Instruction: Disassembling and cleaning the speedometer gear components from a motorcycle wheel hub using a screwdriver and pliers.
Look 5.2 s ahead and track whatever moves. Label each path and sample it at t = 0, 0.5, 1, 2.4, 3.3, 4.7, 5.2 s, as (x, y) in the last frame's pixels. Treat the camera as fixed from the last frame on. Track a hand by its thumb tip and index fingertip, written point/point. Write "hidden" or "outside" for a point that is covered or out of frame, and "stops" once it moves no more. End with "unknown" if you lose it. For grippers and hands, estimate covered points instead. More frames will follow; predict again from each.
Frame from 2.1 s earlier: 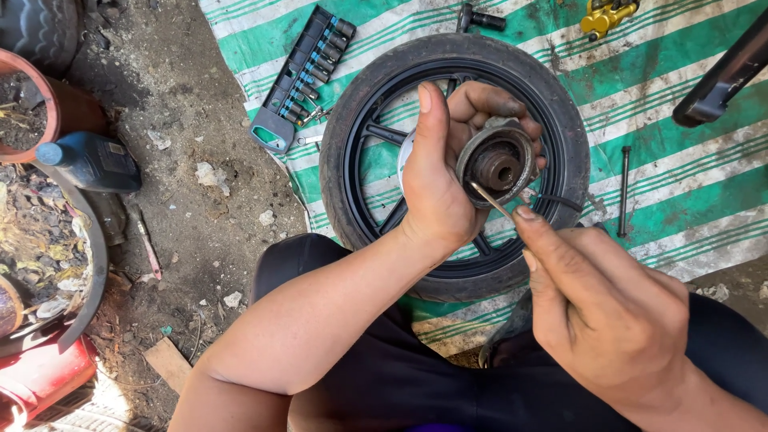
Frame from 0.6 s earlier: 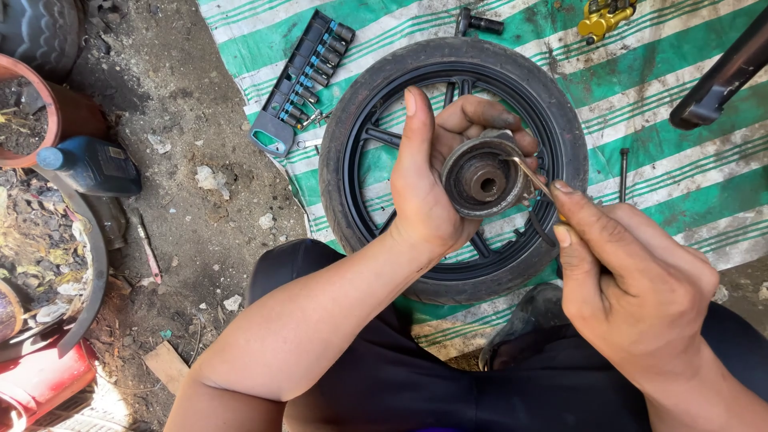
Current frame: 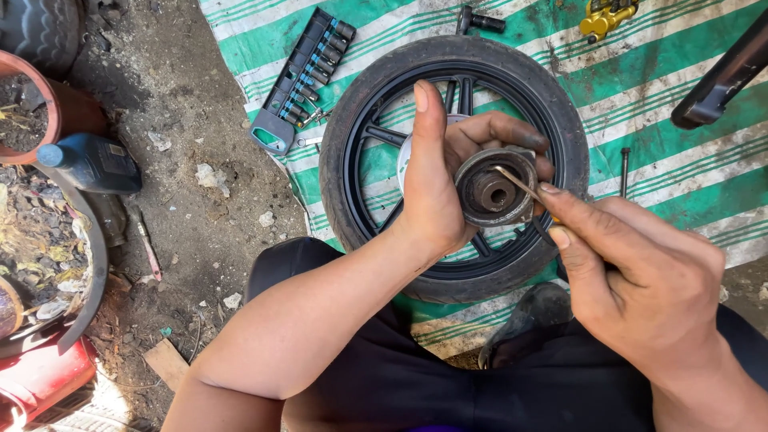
round metal speedometer gear housing: (496, 186) (491, 184) (500, 189) (494, 182) (455, 145) (178, 190) (187, 172)
orange-handled hook pick: (536, 197) (563, 202) (537, 202) (543, 202) (565, 190) (409, 161) (421, 158)
left hand: (410, 93)/(534, 144) (404, 92)/(531, 138) (423, 92)/(540, 153) (420, 92)/(531, 145) (514, 162)/(517, 145) (185, 205)/(173, 209) (218, 180)/(196, 192)
right hand: (565, 229)/(551, 193) (586, 230)/(577, 188) (573, 231)/(552, 197) (565, 233)/(553, 192) (579, 222)/(574, 179) (433, 179)/(415, 152) (442, 177)/(427, 148)

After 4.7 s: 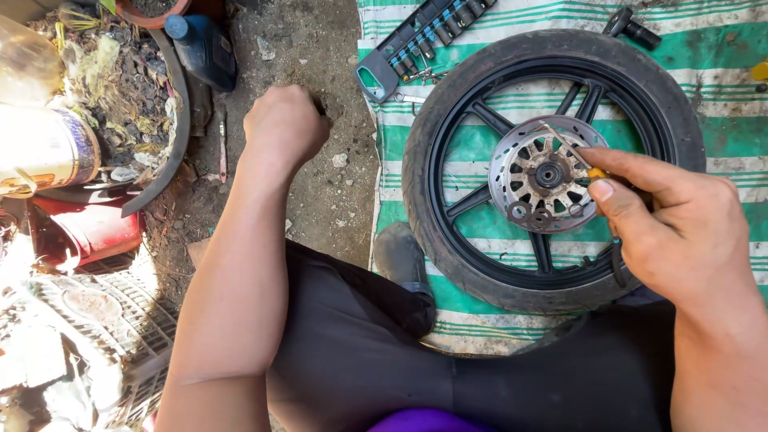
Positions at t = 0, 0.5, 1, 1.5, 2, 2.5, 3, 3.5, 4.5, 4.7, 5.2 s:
round metal speedometer gear housing: (317, 108) (333, 94) (425, 119) (715, 204) outside outside outside (760, 266) (546, 132) (406, 91) (405, 83)
orange-handled hook pick: (584, 163) (618, 161) (724, 174) outside hidden outside outside outside outside outside (661, 186)
left hand: (318, 124)/(305, 123) (357, 112)/(331, 116) (413, 32)/(452, 88) (709, 44)/outside outside outside outside outside (591, 150)/(577, 159) (426, 99)/(407, 107) (312, 124)/(314, 78)
right hand: (605, 191)/(595, 157) (616, 192)/(610, 157) (653, 201)/(646, 163) (760, 351)/outside outside outside outside outside outside (717, 226)/(726, 186) (657, 201)/(659, 168)

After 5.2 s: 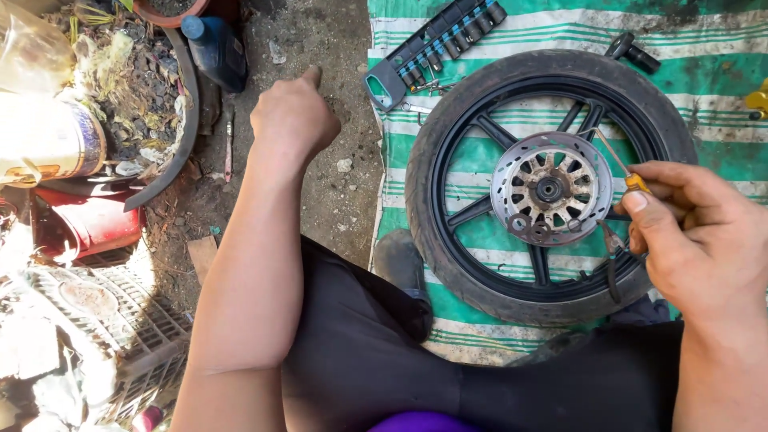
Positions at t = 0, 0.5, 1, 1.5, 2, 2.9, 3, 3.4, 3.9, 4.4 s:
round metal speedometer gear housing: (400, 84) (398, 76) (635, 134) (625, 125) (648, 124) (658, 127) (661, 124) (657, 113) (615, 74) (643, 124)
orange-handled hook pick: (628, 174) (731, 175) (706, 197) (634, 170) stops
large rusty flat washer: (518, 224) (518, 224) (518, 224) (518, 224) (518, 224) (523, 220) (521, 216) (517, 214) (606, 236) (719, 160)
left hand: (308, 120)/(313, 76) (423, 75)/(401, 97) (644, 39)/(654, 114) (627, 39)/(662, 87) (671, 54)/(693, 90) (686, 65)/(700, 97) (685, 60)/(704, 92) (678, 45)/(700, 83) (633, 6)/(654, 33) outside/(708, 62)
right hand: (636, 205)/(639, 174) (685, 214)/(695, 179) (706, 222)/(708, 200) (600, 189)/(606, 173) (531, 238)/(552, 206) (511, 229)/(529, 214) (510, 227)/(526, 209) (525, 227)/(509, 199) (632, 260)/(585, 218) (670, 201)/(753, 132)

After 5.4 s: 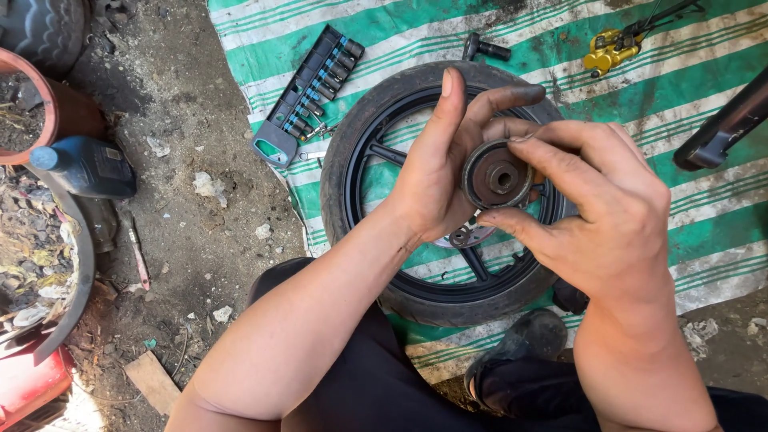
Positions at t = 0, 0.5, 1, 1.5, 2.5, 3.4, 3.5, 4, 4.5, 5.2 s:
round metal speedometer gear housing: (497, 175) (495, 173) (495, 169) (481, 156) (476, 134) (485, 134) (481, 153) (521, 216) (519, 219) (524, 224)
large rusty flat washer: (500, 176) (495, 174) (494, 171) (480, 158) (469, 139) (486, 140) hidden hidden hidden hidden
stack of small rusty washers: (460, 236) (460, 236) (460, 236) (460, 236) (458, 238) (467, 232) (475, 225) (584, 244) (587, 259) (567, 245)
left hand: (443, 78)/(538, 96) (454, 82)/(535, 94) (475, 101)/(522, 75) (437, 77)/(508, 80) (439, 69)/(497, 76) (477, 71)/(514, 77) (503, 92)/(518, 108) (564, 240)/(572, 215) (570, 252)/(578, 226) (564, 242)/(584, 217)
right hand: (481, 217)/(516, 146) (487, 209)/(516, 140) (493, 204)/(524, 144) (548, 177)/(555, 102) (461, 253)/(455, 223) (458, 241)/(457, 233) (486, 229)/(469, 226) (627, 254)/(553, 245) (629, 286)/(550, 235) (590, 243)/(574, 235)

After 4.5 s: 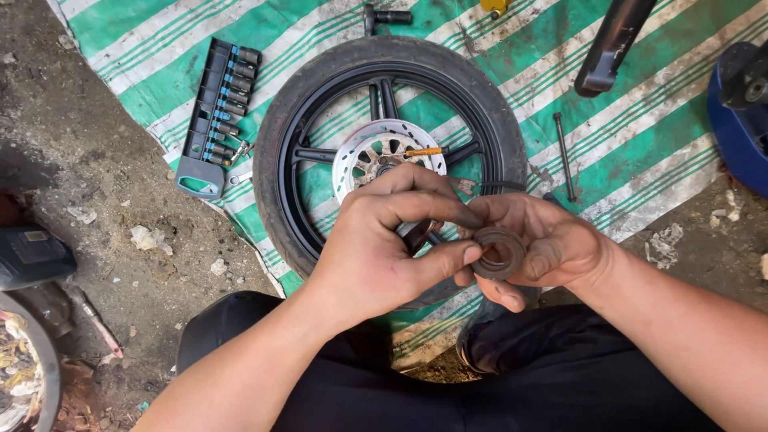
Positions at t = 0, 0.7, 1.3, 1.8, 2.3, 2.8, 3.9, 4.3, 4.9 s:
round metal speedometer gear housing: (415, 233) (423, 235) (420, 226) (432, 247) (426, 250) (426, 246) hidden hidden (409, 232)
stack of small rusty washers: (497, 252) (476, 240) (461, 217) (467, 228) (467, 229) (505, 225) (463, 216) (465, 210) (469, 204)
left hand: (474, 254)/(474, 226) (468, 243)/(478, 214) (456, 214)/(468, 194) (464, 227)/(480, 210) (464, 227)/(484, 207) (459, 221)/(481, 203) (460, 215)/(471, 195) (458, 208)/(466, 186) (432, 197)/(451, 174)
right hand: (540, 273)/(460, 232) (501, 230)/(487, 223) (502, 217)/(474, 233) (505, 232)/(480, 243) (507, 235)/(481, 240) (537, 224)/(512, 220) (506, 217)/(485, 207) (490, 216)/(485, 203) (492, 211)/(491, 192)

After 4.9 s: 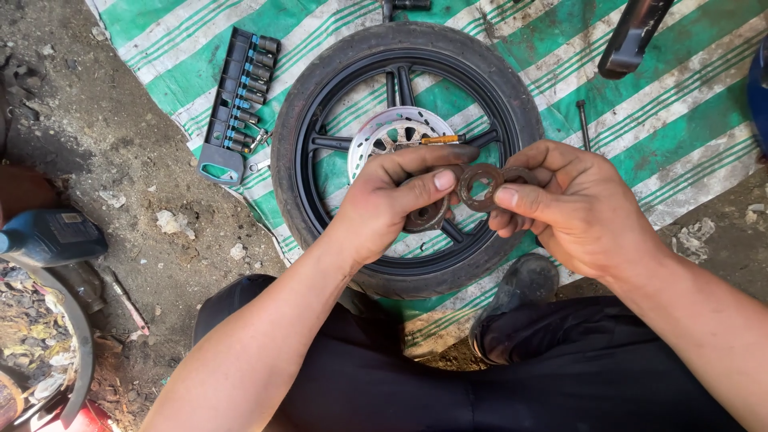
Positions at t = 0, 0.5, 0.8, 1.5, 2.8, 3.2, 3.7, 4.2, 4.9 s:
round metal speedometer gear housing: (425, 214) (432, 217) (430, 221) (431, 222) (456, 229) (456, 230) (459, 230) (458, 230) (465, 227)
stack of small rusty washers: (486, 188) (488, 202) (486, 210) (482, 200) (461, 229) (461, 231) (464, 230) stops
left hand: (449, 179)/(469, 157) (462, 192)/(472, 171) (464, 192)/(472, 176) (460, 191)/(470, 155) (428, 142)/(489, 161) (435, 146)/(490, 160) (448, 163)/(490, 162) (451, 173)/(490, 156) (433, 233)/(493, 148)
right hand: (509, 195)/(509, 176) (491, 223)/(475, 186) (497, 234)/(475, 183) (488, 234)/(485, 178) (466, 258)/(456, 201) (469, 265)/(454, 203) (474, 265)/(458, 207) (479, 267)/(468, 207) (477, 262)/(473, 205)

